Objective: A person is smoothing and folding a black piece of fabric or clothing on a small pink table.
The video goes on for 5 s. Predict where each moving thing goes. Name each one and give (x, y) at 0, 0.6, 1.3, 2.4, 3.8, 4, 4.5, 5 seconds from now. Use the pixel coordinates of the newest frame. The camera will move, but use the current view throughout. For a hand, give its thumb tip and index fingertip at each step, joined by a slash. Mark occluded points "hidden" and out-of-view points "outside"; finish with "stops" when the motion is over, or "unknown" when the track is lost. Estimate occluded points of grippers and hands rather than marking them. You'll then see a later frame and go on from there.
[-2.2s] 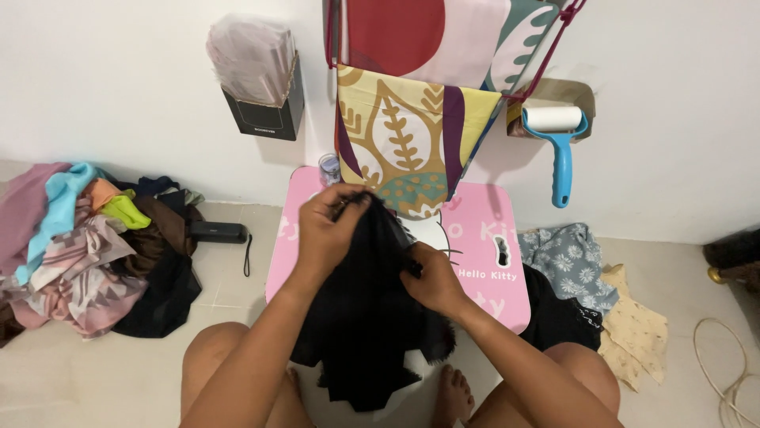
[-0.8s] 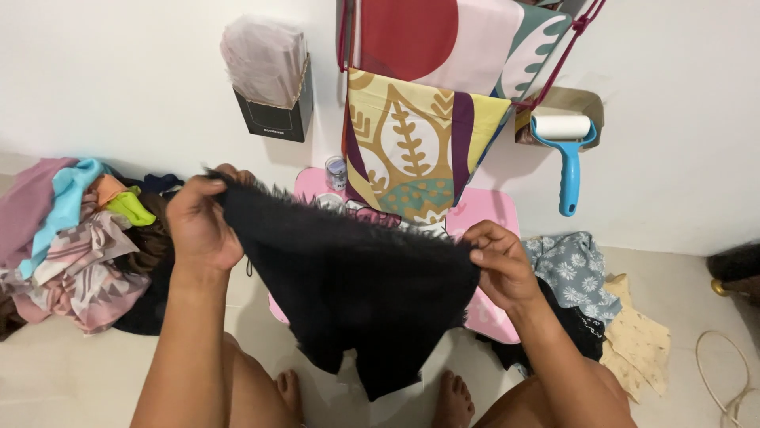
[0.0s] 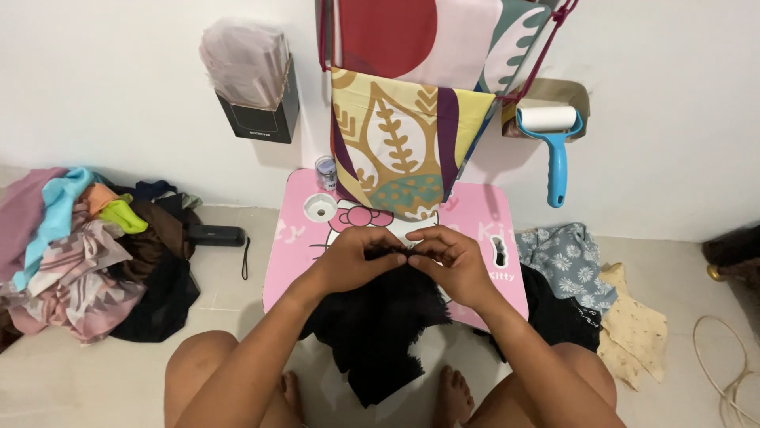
black frayed fabric: (374, 323) (371, 327) (368, 333) (337, 286) (365, 310) (367, 326) (363, 308) (362, 306)
left hand: (401, 262)/(403, 252) (398, 245)/(398, 240) (397, 244)/(395, 240) (254, 196)/(249, 193) (360, 251)/(361, 211) (396, 272)/(404, 251) (377, 243)/(376, 236) (371, 238)/(372, 237)
right hand: (413, 263)/(412, 237) (389, 261)/(394, 257) (383, 261)/(384, 266) (429, 266)/(423, 262) (426, 267)/(430, 257) (412, 273)/(415, 261) (471, 378)/(389, 421) outside/(351, 422)

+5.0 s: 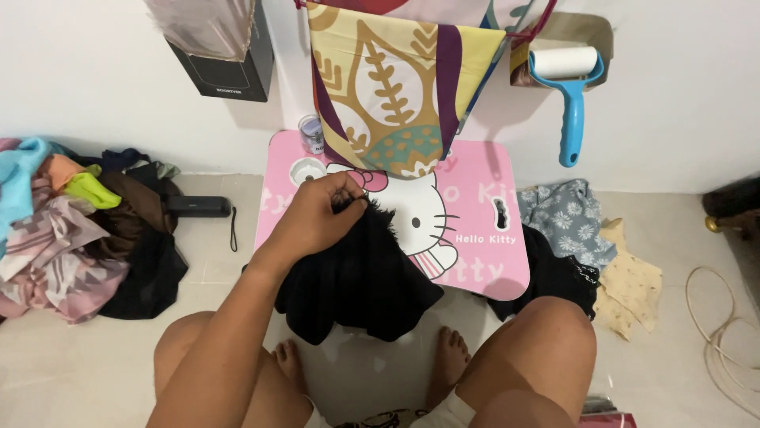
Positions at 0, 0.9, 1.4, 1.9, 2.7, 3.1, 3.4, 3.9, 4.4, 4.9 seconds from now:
black frayed fabric: (354, 279) (341, 285) (357, 273) (339, 282) (339, 275) (351, 272) (360, 271) (370, 272) (371, 273) (364, 297)
left hand: (361, 206)/(362, 204) (335, 185)/(335, 177) (322, 192)/(322, 185) (336, 195)/(337, 189) (308, 188)/(309, 183) (302, 190)/(305, 184) (309, 192)/(309, 183) (317, 200)/(318, 190) (317, 204)/(317, 197) (393, 246)/(403, 221)
right hand: outside (378, 262)/(382, 250) (440, 230)/(440, 213) (391, 284)/(385, 265) (401, 270)/(396, 257) (431, 252)/(430, 243) (446, 240)/(440, 228) (456, 228)/(453, 215) (456, 224)/(463, 205) (413, 255)/(415, 223)

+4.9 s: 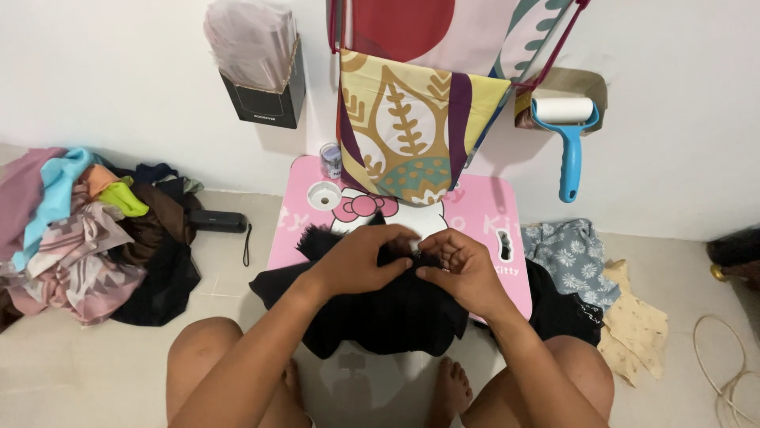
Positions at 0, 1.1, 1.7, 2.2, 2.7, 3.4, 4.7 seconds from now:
black frayed fabric: (374, 311) (376, 317) (369, 286) (351, 283) (358, 269) (339, 275) (338, 296)
left hand: (404, 265)/(415, 242) (393, 252)/(395, 251) (304, 189)/(305, 184) (320, 190)/(324, 186) (290, 175)/(292, 174) (317, 179)/(318, 180) (340, 227)/(353, 221)
right hand: (421, 275)/(425, 246) (414, 274)/(411, 268) (458, 275)/(452, 259) (449, 323)/(451, 313) (463, 258)/(469, 254) (457, 240)/(458, 240) (393, 306)/(391, 292)

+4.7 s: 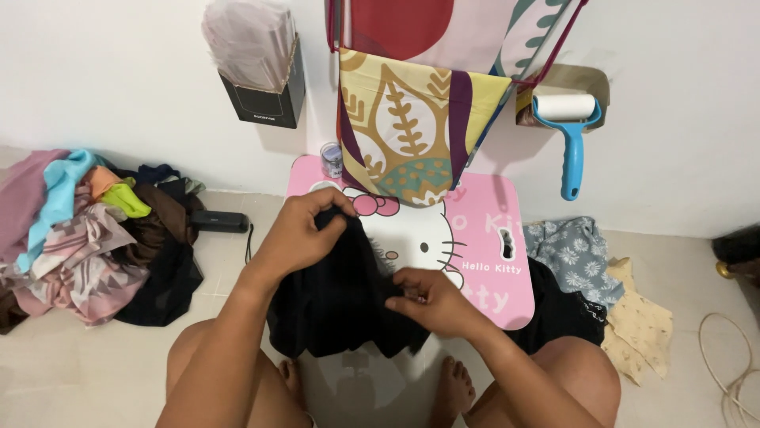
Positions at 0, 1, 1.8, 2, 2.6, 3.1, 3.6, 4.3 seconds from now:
black frayed fabric: (338, 295) (350, 308) (349, 287) (349, 288) (345, 294) (347, 301) (351, 286) (338, 264)
left hand: (340, 226)/(352, 220) (368, 263)/(388, 267) (322, 211)/(339, 202) (323, 224)/(340, 208) (363, 208)/(348, 205) (394, 215)/(376, 216) (359, 197)/(339, 196) (294, 166)/(276, 176)
right hand: (394, 305)/(391, 291) (396, 299)/(403, 294) (426, 287)/(414, 282) (441, 271)/(428, 266) (388, 266)/(399, 263) (384, 266)/(391, 258) (406, 273)/(406, 263) (433, 235)/(430, 229)

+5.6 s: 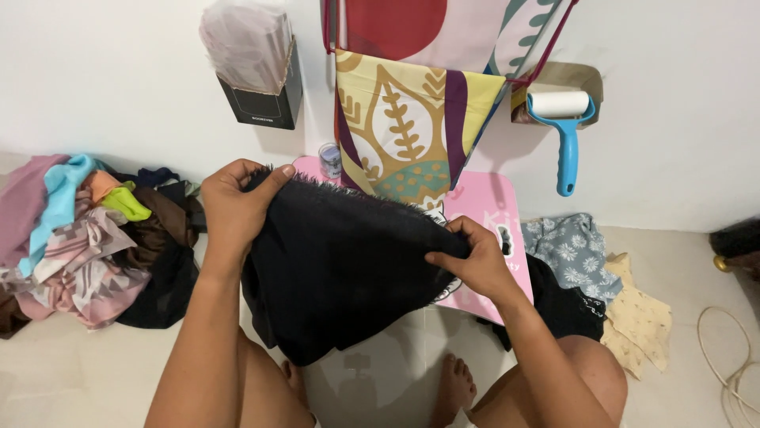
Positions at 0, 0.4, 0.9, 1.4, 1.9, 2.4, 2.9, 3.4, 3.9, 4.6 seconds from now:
black frayed fabric: (342, 262) (346, 262) (355, 270) (355, 267) (363, 279) (364, 281) (366, 279) (392, 275) (401, 274) (338, 285)
left hand: (288, 167)/(273, 181) (288, 171)/(272, 183) (292, 186)/(280, 197) (286, 179)/(276, 192) (297, 225)/(289, 220) (284, 217)/(289, 208) (286, 219)/(292, 209) (299, 223)/(303, 218) (287, 146)/(322, 146) (413, 232)/(398, 187)
right hand: (432, 259)/(441, 241) (466, 229)/(460, 240) (477, 240)/(482, 225) (469, 243)/(469, 227) (494, 243)/(504, 221) (499, 246)/(507, 213) (507, 244)/(513, 234) (565, 248)/(575, 243) (514, 211)/(510, 196) (391, 224)/(396, 230)

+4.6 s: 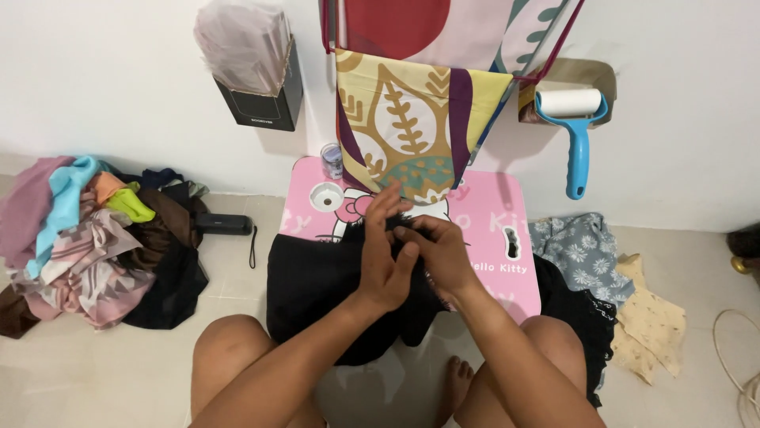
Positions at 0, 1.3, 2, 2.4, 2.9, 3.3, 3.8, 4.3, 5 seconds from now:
black frayed fabric: (338, 291) (399, 337) (400, 322) (407, 320) (388, 331) (391, 331) (391, 329) (386, 332) (451, 301)
left hand: (415, 239)/(399, 192) (429, 287)/(433, 270) (413, 251)/(422, 246) (407, 278)/(420, 265) (425, 289)/(433, 284) (421, 279)/(435, 275) (420, 266)/(427, 260) (427, 269)/(426, 264) (425, 270)/(416, 272)
right hand: (393, 228)/(398, 234) (469, 279)/(456, 253) (461, 243)/(470, 204) (480, 243)/(492, 207) (452, 263)/(456, 229) (448, 260)/(455, 227) (455, 252)/(454, 248) (437, 257)/(432, 253) (559, 223)/(566, 212)

